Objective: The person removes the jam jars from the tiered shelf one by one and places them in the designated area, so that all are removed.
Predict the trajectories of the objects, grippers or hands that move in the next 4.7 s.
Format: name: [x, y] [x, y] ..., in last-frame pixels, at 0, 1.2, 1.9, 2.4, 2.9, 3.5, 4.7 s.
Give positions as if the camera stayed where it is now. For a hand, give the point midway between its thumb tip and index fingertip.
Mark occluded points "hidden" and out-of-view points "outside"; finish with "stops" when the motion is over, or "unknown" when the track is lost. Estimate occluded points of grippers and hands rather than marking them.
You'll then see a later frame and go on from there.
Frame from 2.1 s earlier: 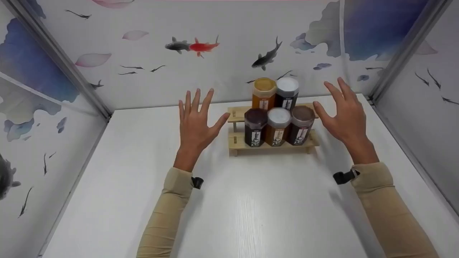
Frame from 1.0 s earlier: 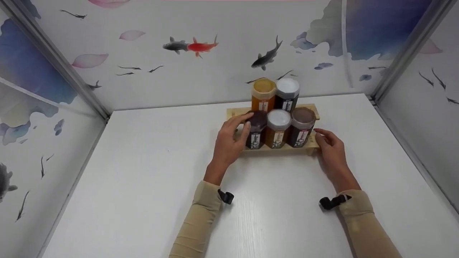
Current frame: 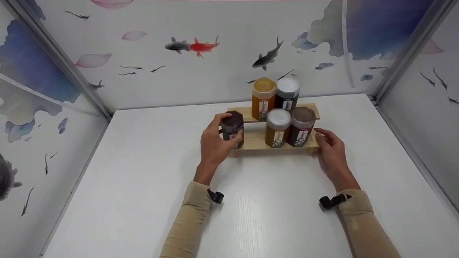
dark purple jam jar with dark lid: [232, 129] [208, 125] [214, 123] stops
amber jam jar with white lid: [278, 128] [278, 128] [278, 128] [278, 128] [278, 127] [274, 129] [214, 132]
left hand: [239, 124] [216, 120] [223, 115] [263, 117] [284, 126] [280, 130] [218, 130]

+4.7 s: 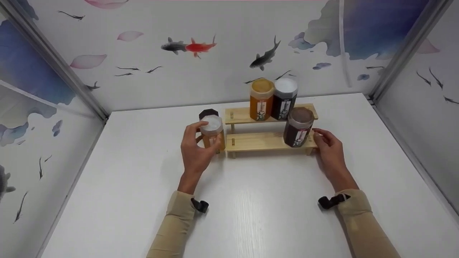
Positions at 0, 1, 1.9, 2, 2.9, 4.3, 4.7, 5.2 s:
amber jam jar with white lid: [212, 133] [190, 125] stops
dark red jam jar with brownish lid: [298, 127] [298, 127] [298, 127] [298, 127] [298, 127] [290, 132] [268, 132] [227, 130]
left hand: [216, 131] [194, 120] [200, 122] [200, 122] [280, 127] [296, 134] [274, 133] [233, 129]

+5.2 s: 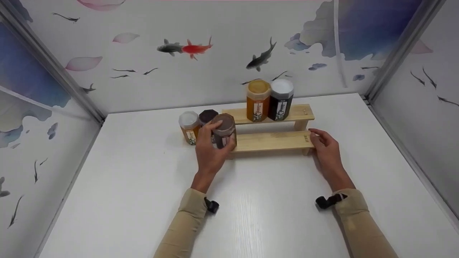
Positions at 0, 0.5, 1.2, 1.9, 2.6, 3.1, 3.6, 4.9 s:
dark red jam jar with brownish lid: [224, 131] [206, 135] [211, 142] stops
orange jam jar with yellow lid: [258, 100] [258, 100] [258, 100] [258, 100] [258, 100] [258, 100] [259, 100] [218, 117]
left hand: [229, 130] [213, 132] [219, 138] [220, 139] [222, 135] [252, 110] [265, 102] [223, 113]

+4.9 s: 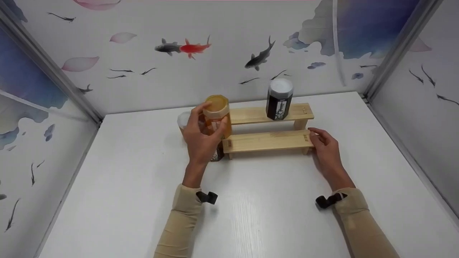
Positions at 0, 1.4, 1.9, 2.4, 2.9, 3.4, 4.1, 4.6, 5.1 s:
orange jam jar with yellow lid: [217, 117] [185, 142] [191, 145] stops
black jam jar with white lid: [279, 99] [279, 99] [279, 99] [279, 99] [279, 99] [279, 99] [280, 99] [278, 104] [263, 116]
left hand: [222, 113] [189, 136] [195, 140] [195, 140] [212, 130] [266, 122] [285, 100] [284, 104] [269, 114]

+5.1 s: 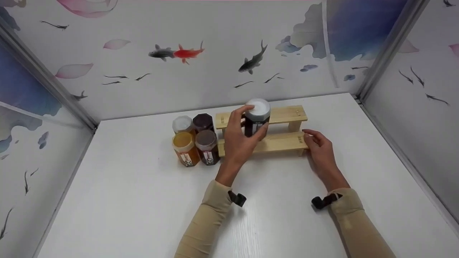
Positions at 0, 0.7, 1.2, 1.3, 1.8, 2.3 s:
black jam jar with white lid: [257, 119] [205, 124] [175, 130] [168, 132] [153, 134] [161, 146]
left hand: [263, 117] [209, 120] [175, 125] [168, 125] [153, 127] [164, 139]

